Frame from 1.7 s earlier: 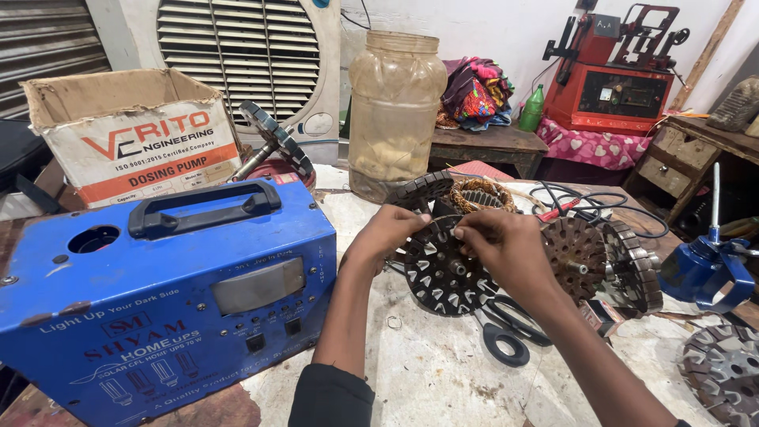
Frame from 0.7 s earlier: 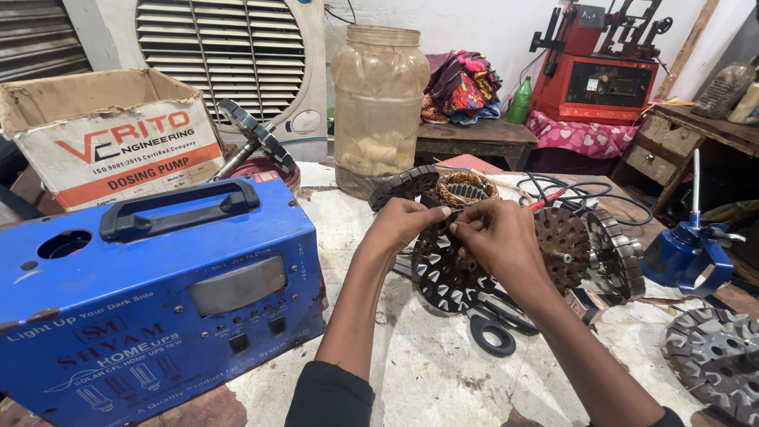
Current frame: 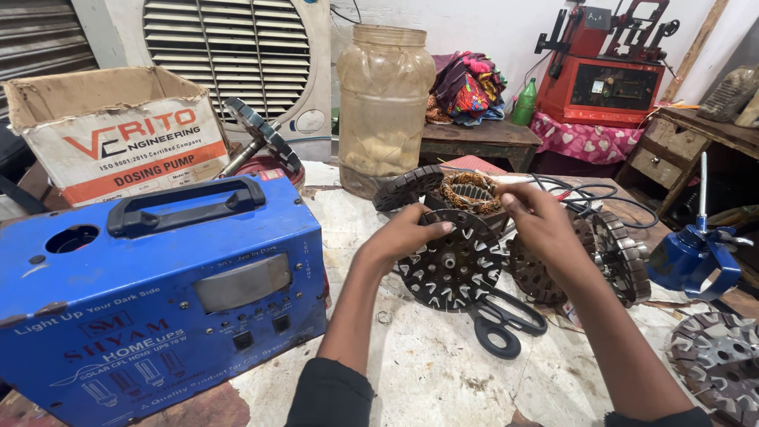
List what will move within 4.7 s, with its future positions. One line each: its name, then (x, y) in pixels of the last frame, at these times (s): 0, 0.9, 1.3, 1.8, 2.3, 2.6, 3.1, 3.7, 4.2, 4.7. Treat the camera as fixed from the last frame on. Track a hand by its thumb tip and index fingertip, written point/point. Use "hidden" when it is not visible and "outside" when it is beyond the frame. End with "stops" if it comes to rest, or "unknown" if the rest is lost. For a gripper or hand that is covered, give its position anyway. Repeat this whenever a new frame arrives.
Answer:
round slotted metal fan stator with white paper inserts: (449, 261) (450, 260) (450, 259) (428, 261) (452, 264) (452, 264) (458, 267) (456, 266) (458, 266) (458, 272)
left hand: (453, 228)/(442, 226) (429, 206)/(433, 220) (428, 210)/(422, 230) (430, 205)/(414, 217) (357, 214)/(343, 207) (363, 224)/(359, 216) (378, 242)/(367, 217) (363, 237)/(368, 237) (384, 233)/(379, 227) (378, 228)/(378, 210)
right hand: (499, 196)/(494, 193) (476, 210)/(457, 217) (477, 210)/(458, 214) (463, 219)/(444, 217) (487, 210)/(467, 230) (485, 204)/(473, 228) (485, 215)/(474, 227) (463, 209)/(469, 239) (470, 212)/(474, 231) (478, 217)/(490, 239)

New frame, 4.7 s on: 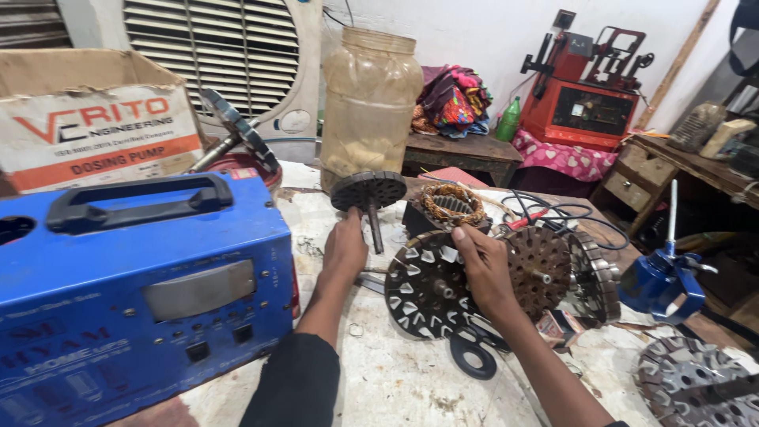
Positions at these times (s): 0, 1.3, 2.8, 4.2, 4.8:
small white insulation paper piece: hidden hidden (462, 219) (444, 228) (446, 231)
left hand: (357, 235)/(358, 217) (352, 243)/(349, 231) (417, 239)/(406, 239) (443, 229)/(435, 236) (443, 233)/(437, 235)
right hand: (458, 230)/(468, 252) (441, 232)/(447, 243) (470, 229)/(470, 226) (453, 240)/(450, 230) (454, 236)/(457, 226)

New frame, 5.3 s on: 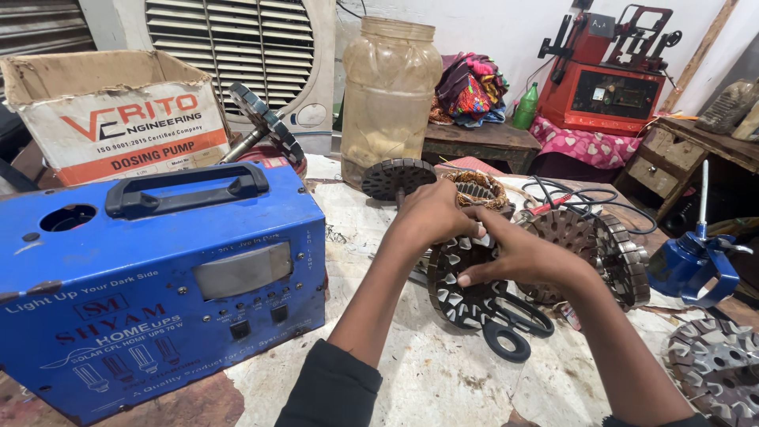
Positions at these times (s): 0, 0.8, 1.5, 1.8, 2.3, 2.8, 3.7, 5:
round slotted metal fan stator with white paper inserts: (467, 278) (466, 277) (455, 281) (441, 280) (419, 259) (414, 260) stops
left hand: (482, 236)/(449, 202) (478, 227)/(453, 211) (481, 262)/(450, 229) (478, 247)/(451, 227) (413, 176)/(410, 184) (458, 231)/(447, 221) (426, 202)/(422, 205) (420, 187)/(406, 202)
right hand: (461, 283)/(461, 206) (476, 244)/(465, 222) (487, 264)/(476, 231) (469, 259)/(459, 242) (454, 262)/(459, 231) (456, 249)/(449, 233) (447, 267)/(433, 242) (456, 245)/(456, 237)

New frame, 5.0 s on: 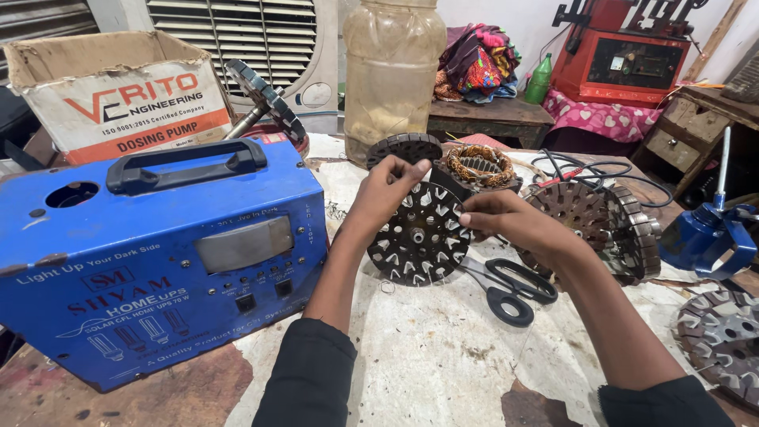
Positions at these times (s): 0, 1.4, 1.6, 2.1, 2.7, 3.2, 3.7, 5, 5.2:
round slotted metal fan stator with white paper inserts: (417, 235) (417, 235) (416, 234) (409, 231) (397, 226) (395, 225) (399, 224) (401, 209) (405, 205)
left hand: (426, 164)/(412, 179) (418, 172)/(412, 186) (405, 172)/(406, 181) (377, 171)/(385, 181) (330, 157)/(355, 186) (340, 158)/(349, 182) (381, 166)/(381, 169) (418, 176)/(406, 161) (414, 164)/(412, 156)
right hand: (463, 222)/(463, 214) (469, 215)/(464, 207) (474, 234)/(461, 221) (465, 241)/(463, 232) (460, 233)/(472, 219) (450, 239)/(466, 215) (458, 238)/(467, 200) (427, 209)/(418, 189) (424, 207)/(418, 189)

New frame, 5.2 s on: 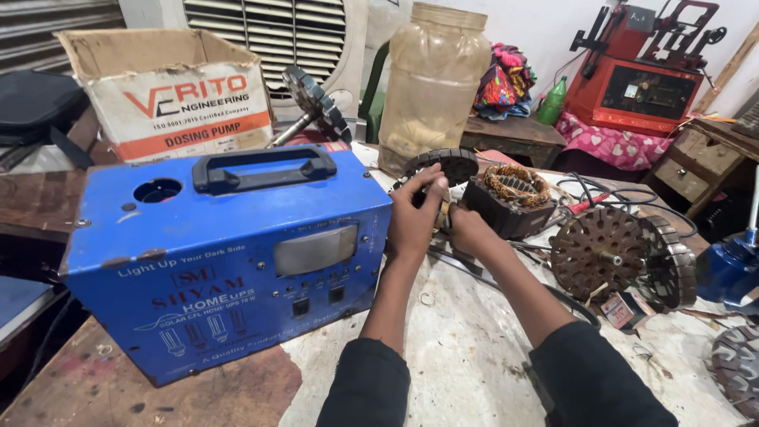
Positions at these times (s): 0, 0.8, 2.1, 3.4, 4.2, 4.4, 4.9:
round slotted metal fan stator with white paper inserts: (429, 217) (433, 216) (430, 219) (441, 241) (432, 234) (443, 241) (444, 241)
small white insulation paper piece: hidden hidden hidden hidden (485, 209) (488, 206) (490, 191)
left hand: (445, 178)/(442, 170) (423, 173)/(403, 172) (416, 184)/(410, 186) (440, 179)/(442, 190) (401, 166)/(399, 160) (477, 204)/(461, 190) (443, 179)/(414, 200)
right hand: (445, 220)/(440, 202) (477, 246)/(474, 238) (495, 261)/(488, 242) (493, 261)/(487, 251) (494, 204)/(492, 219) (492, 202)/(491, 209) (493, 189)/(488, 188)

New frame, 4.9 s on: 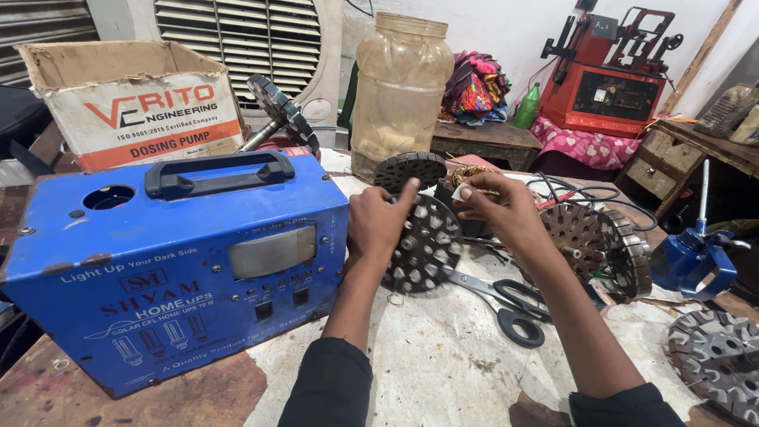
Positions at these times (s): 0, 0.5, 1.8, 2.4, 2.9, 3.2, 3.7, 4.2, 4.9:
round slotted metal fan stator with white paper inserts: (419, 243) (426, 249) (430, 251) (433, 251) (434, 253) (434, 252) (434, 252) (434, 252) (418, 251)
small white insulation paper piece: (461, 192) (467, 184) (461, 185) (474, 178) (463, 168) (458, 180) (453, 177) (450, 184) (453, 212)
left hand: (416, 182)/(390, 204) (433, 188)/(427, 190) (440, 203)/(435, 201) (433, 197)/(437, 204) (435, 196)/(440, 203) (443, 175)/(447, 170) (446, 174)/(449, 169) (448, 182)/(450, 176) (434, 197)/(427, 195)
right hand: (464, 190)/(460, 189) (472, 186)/(466, 172) (466, 187)/(456, 170) (473, 186)/(475, 173) (469, 176)/(467, 162) (455, 192)/(452, 168) (453, 196)/(451, 162) (456, 200)/(456, 179) (461, 210)/(460, 212)

